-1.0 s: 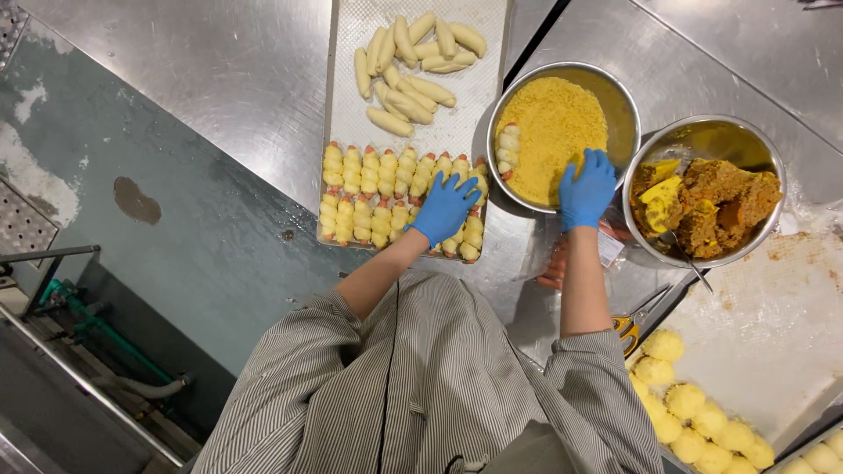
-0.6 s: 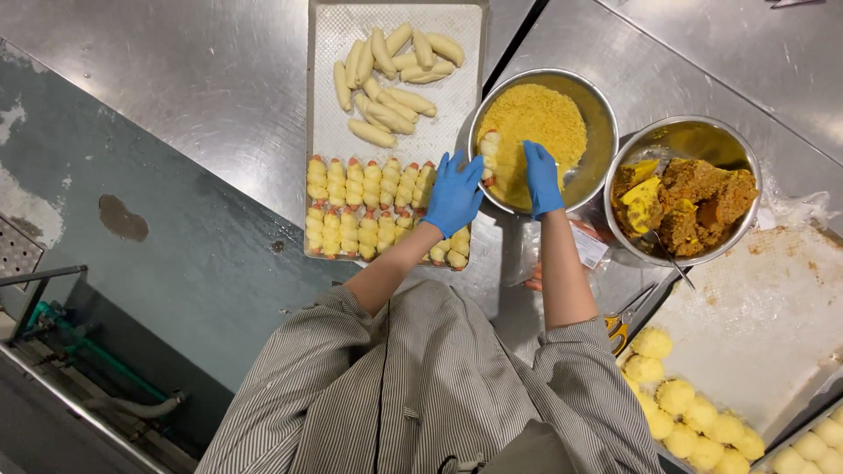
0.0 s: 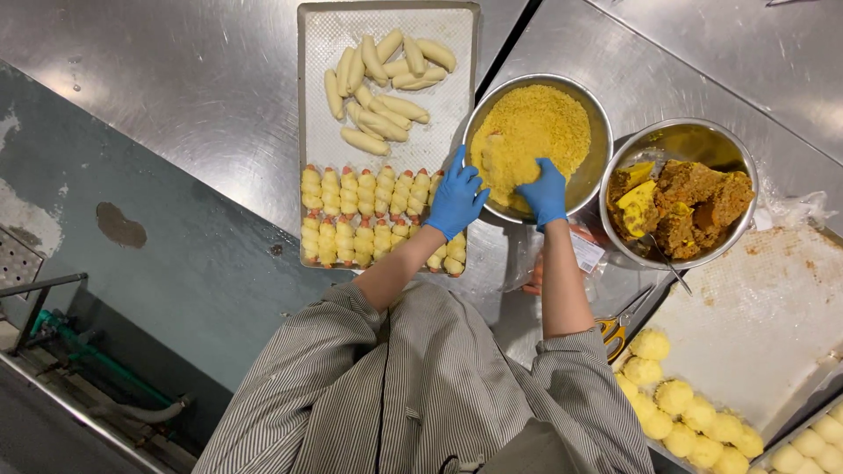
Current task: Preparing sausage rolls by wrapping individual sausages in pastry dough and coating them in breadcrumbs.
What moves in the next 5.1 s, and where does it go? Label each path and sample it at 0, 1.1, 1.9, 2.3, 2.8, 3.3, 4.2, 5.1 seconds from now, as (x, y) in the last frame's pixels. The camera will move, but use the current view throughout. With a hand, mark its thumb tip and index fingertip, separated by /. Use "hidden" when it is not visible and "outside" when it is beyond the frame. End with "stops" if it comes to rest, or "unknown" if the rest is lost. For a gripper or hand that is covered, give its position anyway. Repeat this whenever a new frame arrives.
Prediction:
dough-wrapped sausage roll: (493, 153) (576, 139) (602, 140) (502, 103) (514, 130) (624, 177) stops
left hand: (486, 190)/(479, 185) (561, 157)/(564, 123) (566, 162)/(570, 130) (489, 111)/(473, 93) (492, 125)/(488, 110) (561, 116)/(606, 129) (584, 135)/(616, 133) (468, 111)/(476, 105)
right hand: (516, 190)/(532, 166) (566, 139)/(573, 129) (580, 163)/(599, 144) (585, 188)/(607, 168) (586, 200)/(606, 184) (565, 160)/(585, 122) (643, 207)/(620, 156) (642, 267)/(600, 221)

